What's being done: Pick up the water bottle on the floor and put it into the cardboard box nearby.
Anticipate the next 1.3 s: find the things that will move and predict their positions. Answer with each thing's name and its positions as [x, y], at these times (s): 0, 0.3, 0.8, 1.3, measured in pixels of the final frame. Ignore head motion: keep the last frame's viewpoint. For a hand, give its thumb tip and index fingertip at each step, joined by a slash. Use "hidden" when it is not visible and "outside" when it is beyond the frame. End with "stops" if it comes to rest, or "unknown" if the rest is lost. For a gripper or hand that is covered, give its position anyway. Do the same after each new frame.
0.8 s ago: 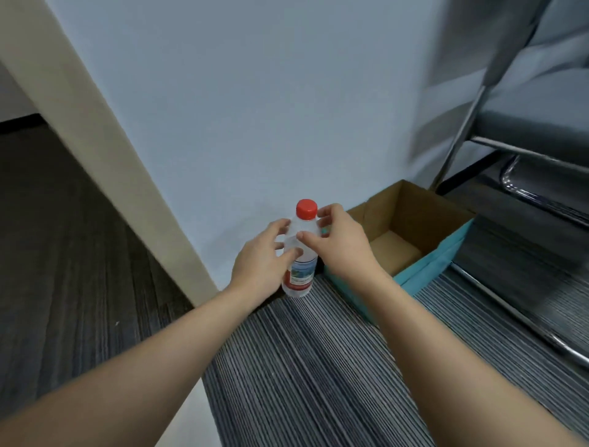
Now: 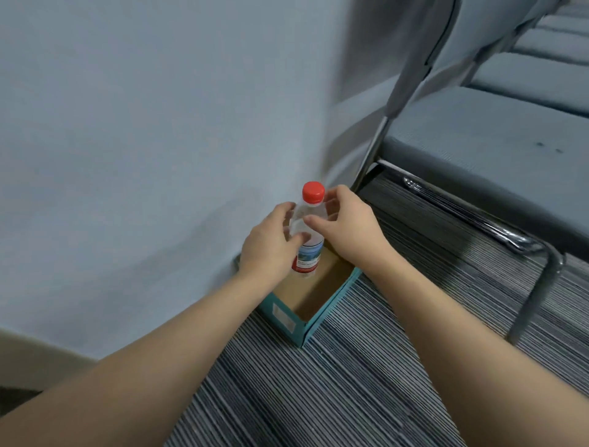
clear water bottle with red cap: [308, 231] [299, 234] [290, 259] [284, 270]
left hand: [307, 230]/[292, 200] [298, 231]/[285, 206] [291, 259]/[281, 238] [284, 263]/[271, 259]
right hand: [304, 215]/[319, 196] [296, 221]/[307, 202] [287, 251]/[296, 234] [280, 262]/[287, 249]

